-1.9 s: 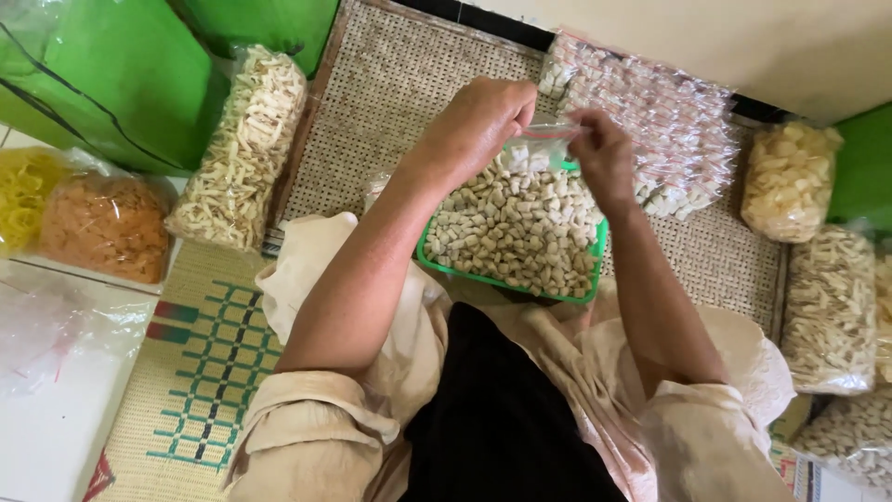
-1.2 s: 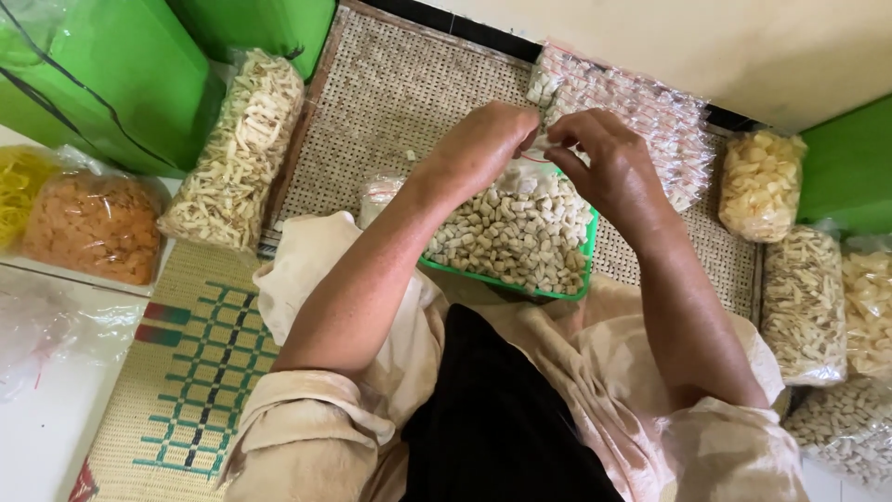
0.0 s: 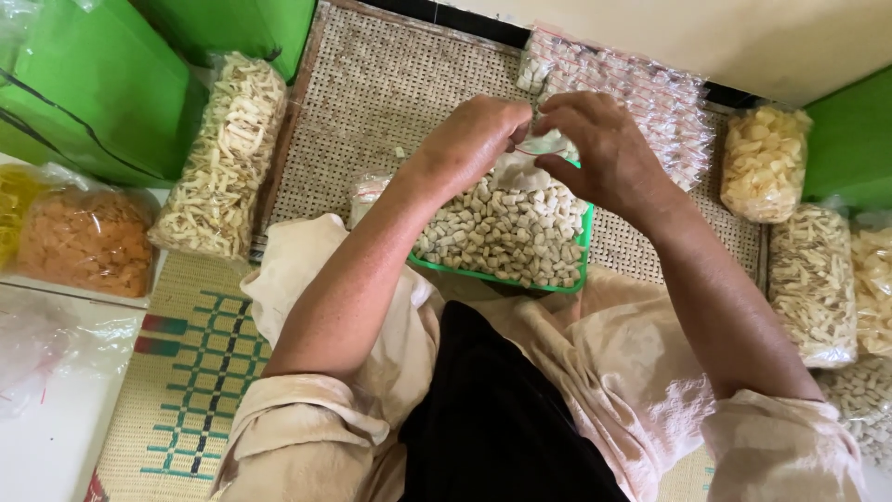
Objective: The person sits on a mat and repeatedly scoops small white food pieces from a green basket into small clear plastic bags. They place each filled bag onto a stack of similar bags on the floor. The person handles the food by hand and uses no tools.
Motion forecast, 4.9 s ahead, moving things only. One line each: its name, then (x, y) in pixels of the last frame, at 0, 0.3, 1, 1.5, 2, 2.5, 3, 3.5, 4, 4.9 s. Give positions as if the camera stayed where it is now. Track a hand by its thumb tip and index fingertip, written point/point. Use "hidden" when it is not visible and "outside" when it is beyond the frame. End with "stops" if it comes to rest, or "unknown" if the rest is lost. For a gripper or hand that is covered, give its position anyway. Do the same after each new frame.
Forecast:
small clear zip bag: (527, 162) (527, 157) (513, 162) (518, 168) (509, 140) (506, 123) (501, 123) (514, 128) (515, 142) (513, 141)
pinch of white food pieces: hidden hidden hidden hidden hidden hidden hidden (561, 130) (533, 117) hidden
left hand: (518, 147)/(515, 157) (513, 140)/(513, 147) (508, 137)/(509, 149) (512, 157)/(520, 162) (494, 132)/(492, 127) (491, 127)/(492, 104) (489, 118)/(492, 118) (497, 125)/(499, 126) (513, 153)/(507, 130) (507, 129)/(504, 136)
right hand: (539, 162)/(536, 132) (537, 164)/(536, 147) (537, 166)/(543, 156) (541, 166)/(547, 158) (519, 182)/(515, 179) (459, 241)/(454, 234) (470, 233)/(468, 225) (569, 138)/(557, 116) (534, 120)/(528, 106) (530, 151)/(528, 127)

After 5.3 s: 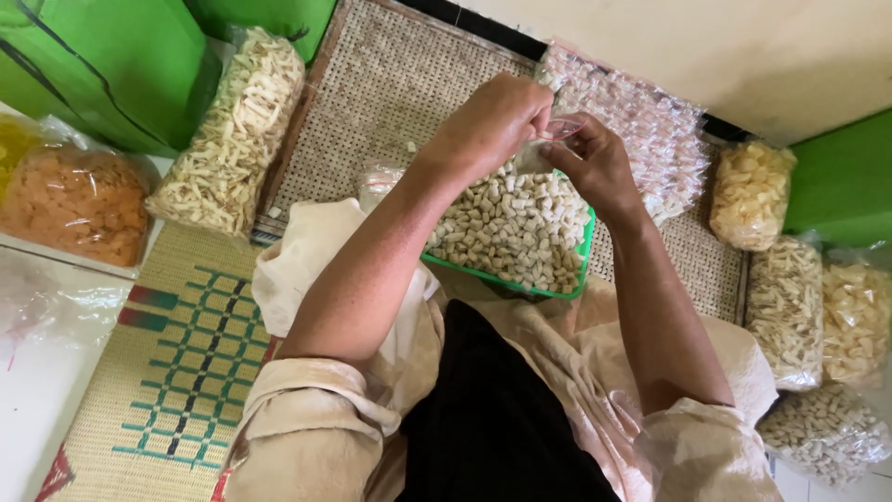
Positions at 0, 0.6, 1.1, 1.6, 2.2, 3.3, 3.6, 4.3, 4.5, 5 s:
small clear zip bag: (541, 146) (542, 124) (536, 125) (538, 127) (544, 133) (533, 146) (538, 136) (541, 117) stops
left hand: (538, 133)/(536, 137) (518, 100)/(526, 117) (518, 105)/(524, 120) (522, 106)/(528, 120) (540, 124)/(528, 128) (539, 130)/(536, 125) (528, 115)/(534, 125) (521, 98)/(523, 114) (510, 96)/(523, 111) (517, 98)/(525, 110)
right hand: (542, 148)/(543, 130) (530, 188)/(529, 181) (489, 248)/(481, 237) (502, 226)/(500, 213) (626, 96)/(632, 74) (550, 112)/(536, 116) (541, 142)/(544, 89) (541, 150)/(545, 154) (507, 212)/(503, 193) (508, 214)/(500, 208)

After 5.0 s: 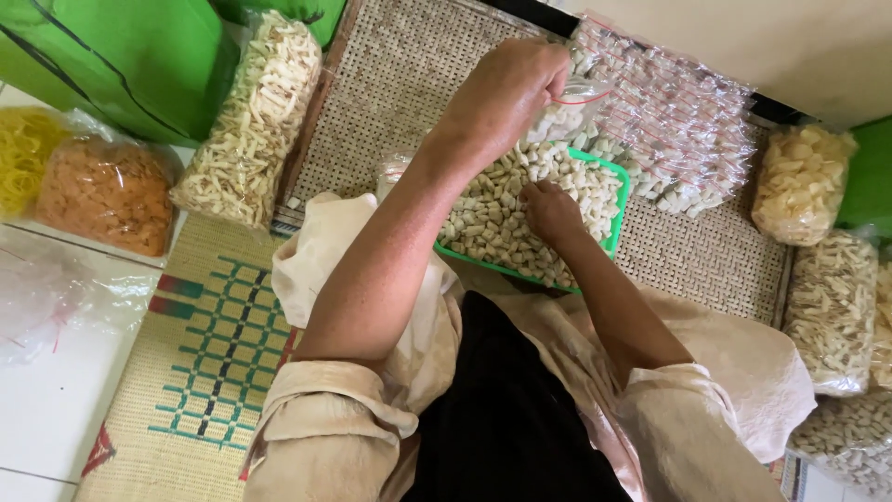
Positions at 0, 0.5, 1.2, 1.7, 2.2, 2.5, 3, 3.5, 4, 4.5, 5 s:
small clear zip bag: (569, 109) (577, 116) (567, 115) (575, 121) (577, 135) (566, 138) (562, 145) (565, 156) (565, 164) (568, 172) (581, 164)
left hand: (543, 88)/(551, 102) (552, 92)/(557, 105) (537, 91)/(551, 102) (554, 95)/(556, 110) (561, 122)/(567, 134) (555, 115)/(567, 122) (563, 119)/(570, 130) (569, 127)/(575, 131) (575, 137)/(576, 137) (584, 149)/(599, 156) (573, 142)/(583, 140)
right hand: (532, 205)/(523, 198) (606, 151)/(606, 131) (521, 217)/(519, 206) (621, 135)/(623, 125) (611, 116)/(612, 104) (597, 113)/(604, 109) (596, 125)/(600, 128) (594, 135)/(603, 127) (595, 137)/(611, 133) (575, 155)/(595, 144) (619, 162)/(620, 106)

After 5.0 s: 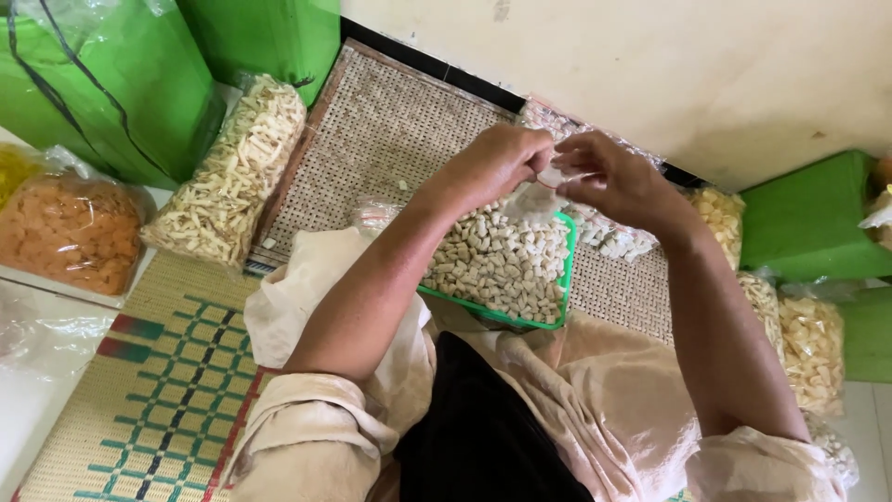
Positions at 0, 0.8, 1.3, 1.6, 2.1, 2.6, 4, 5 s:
small clear zip bag: (535, 198) (546, 175) (563, 123) (548, 137) (522, 143) (521, 138) (528, 133) (528, 133)
left hand: (528, 180)/(536, 178) (548, 156)/(551, 152) (475, 29)/outside (419, 43)/(395, 1) (332, 89)/(324, 72) (351, 117)/(313, 94) (394, 247)/(370, 226) (376, 252)/(379, 234)
right hand: (565, 195)/(562, 154) (569, 166)/(568, 149) (587, 113)/(590, 113) (559, 128)/(562, 123) (533, 137)/(529, 140) (534, 139)/(531, 124) (686, 284)/(671, 271) (684, 297)/(670, 277)

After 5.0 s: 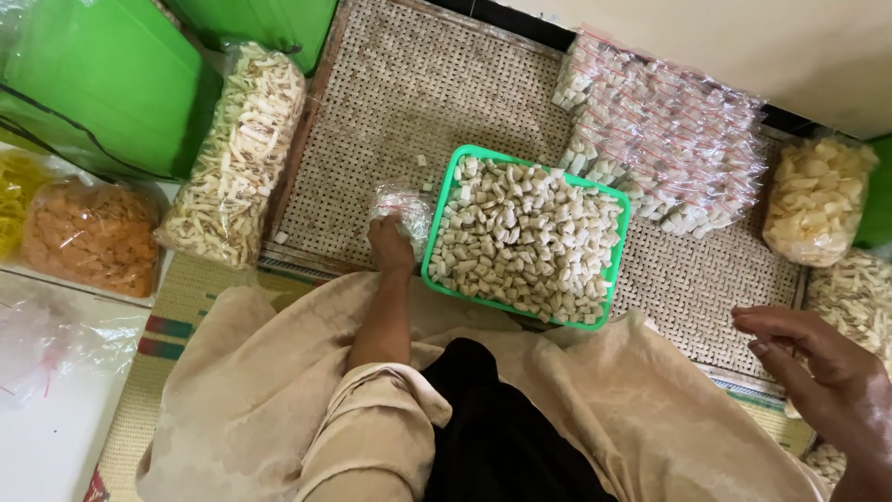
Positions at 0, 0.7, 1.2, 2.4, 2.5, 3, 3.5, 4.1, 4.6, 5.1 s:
small clear zip bag: (401, 209) (401, 212) (402, 206) (506, 155) (562, 158) (624, 207) (592, 256) (577, 244) (604, 225) (575, 235)
left hand: (397, 238)/(399, 218) (392, 234)/(404, 235) (401, 232)/(398, 233) (488, 160)/(486, 167) (527, 155)/(526, 170) (590, 216)/(595, 217) (588, 240)/(584, 239) (602, 244)/(578, 226) (576, 242)/(578, 234) (577, 224)/(605, 210)
right hand: (763, 348)/(745, 320) (758, 350)/(738, 320) (756, 342)/(737, 314) (726, 281)/(700, 261) (717, 245)/(692, 221) (647, 235)/(663, 197) (621, 243)/(622, 219) (616, 255)/(611, 238) (630, 225)/(634, 220) (592, 248)/(598, 241)

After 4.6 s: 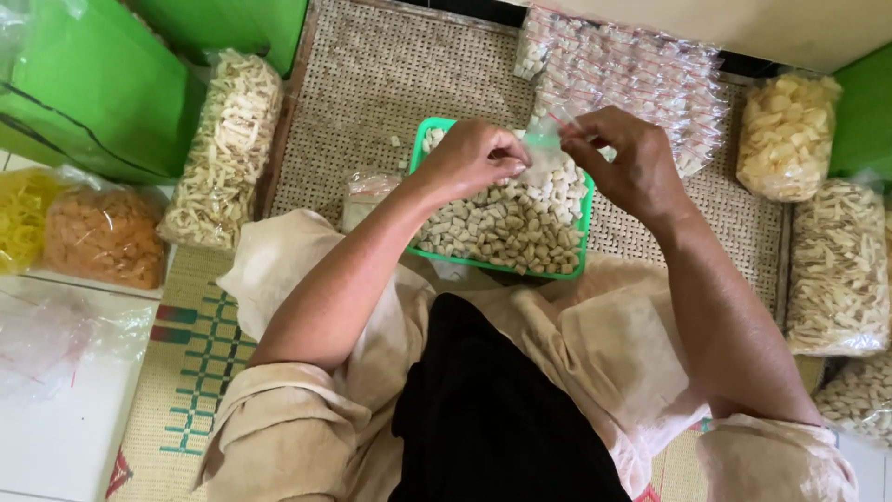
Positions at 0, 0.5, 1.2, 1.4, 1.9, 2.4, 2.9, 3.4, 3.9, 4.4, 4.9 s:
small clear zip bag: (542, 151) (517, 164) (495, 116) (484, 93) (467, 88) (463, 80) (468, 85) (489, 103) (504, 146) (515, 163) (517, 132)
pinch of white food pieces: hidden hidden hidden hidden hidden hidden hidden hidden (560, 121) (520, 147) hidden
left hand: (520, 170)/(523, 165) (520, 155)/(537, 132) (495, 127)/(481, 114) (469, 111)/(465, 86) (453, 93)/(445, 76) (450, 93)/(440, 74) (460, 96)/(446, 86) (477, 111)/(469, 102) (481, 145)/(472, 151) (502, 149)/(493, 162) (500, 134)/(489, 139)
right hand: (565, 146)/(565, 139) (533, 173)/(538, 166) (533, 124)/(541, 86) (479, 195)/(468, 176) (453, 222)/(441, 207) (472, 201)/(454, 195) (476, 208)/(459, 194) (514, 197)/(503, 186) (564, 133)/(566, 94) (525, 146)/(510, 138) (535, 164)/(536, 124)

